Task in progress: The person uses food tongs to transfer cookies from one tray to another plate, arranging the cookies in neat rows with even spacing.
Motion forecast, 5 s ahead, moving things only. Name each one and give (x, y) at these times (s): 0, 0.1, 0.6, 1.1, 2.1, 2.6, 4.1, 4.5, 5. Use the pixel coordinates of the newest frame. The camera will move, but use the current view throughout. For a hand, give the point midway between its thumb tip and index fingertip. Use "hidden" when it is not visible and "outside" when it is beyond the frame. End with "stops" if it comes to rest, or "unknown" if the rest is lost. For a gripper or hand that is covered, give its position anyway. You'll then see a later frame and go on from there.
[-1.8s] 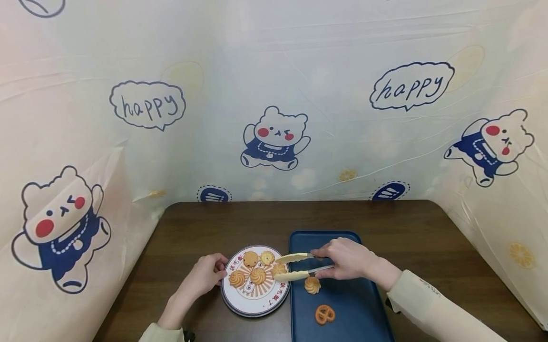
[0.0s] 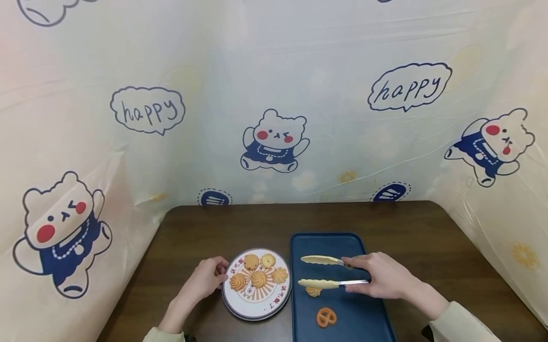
metal tongs with yellow tips: (340, 272) (343, 276) (349, 286) (350, 287) (348, 285) (339, 280) (287, 286) (283, 290) (281, 292)
round swirl butter cookie: (313, 289) (313, 289) (313, 289) (314, 286) (312, 284) (303, 279) (255, 294) (250, 298) (247, 301)
right hand: (336, 275) (338, 278) (345, 287) (346, 289) (344, 287) (337, 282) (285, 287) (279, 290) (275, 293)

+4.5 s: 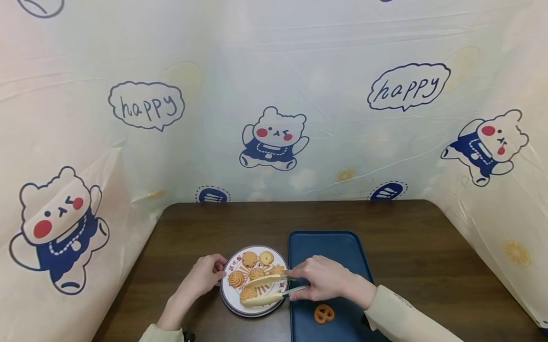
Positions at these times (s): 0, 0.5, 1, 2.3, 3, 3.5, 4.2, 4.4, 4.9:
metal tongs with yellow tips: (282, 287) (279, 289) (279, 289) (316, 275) (349, 298) (359, 311) stops
right hand: (278, 287) (274, 290) (274, 290) (313, 278) (344, 300) (356, 313) stops

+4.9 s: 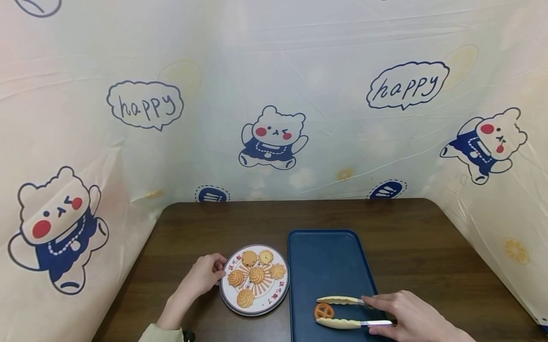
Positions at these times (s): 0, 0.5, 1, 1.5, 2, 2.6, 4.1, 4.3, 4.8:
metal tongs with yellow tips: (360, 313) (357, 305) (343, 296) (325, 286) (310, 283) (300, 286) (297, 284) (302, 275) (336, 241)
pretzel-shaped cookie: (324, 312) (321, 304) (307, 298) (291, 288) (278, 287) (270, 292) stops
right hand: (357, 314) (354, 307) (339, 298) (322, 289) (306, 287) (296, 288) (293, 284) (298, 276) (332, 243)

